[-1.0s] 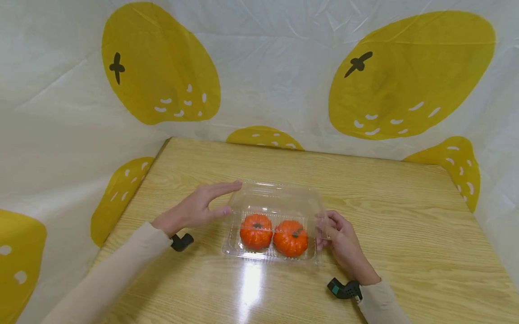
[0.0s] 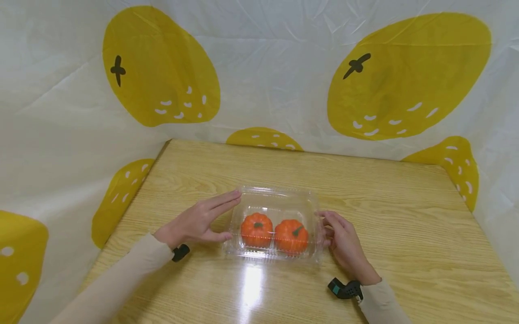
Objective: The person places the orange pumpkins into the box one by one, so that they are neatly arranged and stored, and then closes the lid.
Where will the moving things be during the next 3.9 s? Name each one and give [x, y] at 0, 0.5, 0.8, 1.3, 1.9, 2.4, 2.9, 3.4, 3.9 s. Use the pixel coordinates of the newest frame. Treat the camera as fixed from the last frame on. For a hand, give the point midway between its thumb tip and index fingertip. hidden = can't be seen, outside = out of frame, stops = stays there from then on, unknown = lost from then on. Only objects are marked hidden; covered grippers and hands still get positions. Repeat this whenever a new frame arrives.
clear plastic clamshell box: [274, 225] [274, 218] [273, 215] [275, 208] stops
left hand: [241, 220] [241, 217] [241, 212] [239, 203] [236, 224] [237, 230] stops
right hand: [325, 213] [325, 234] [321, 246] [320, 243] [322, 239] [320, 240] [319, 243] stops

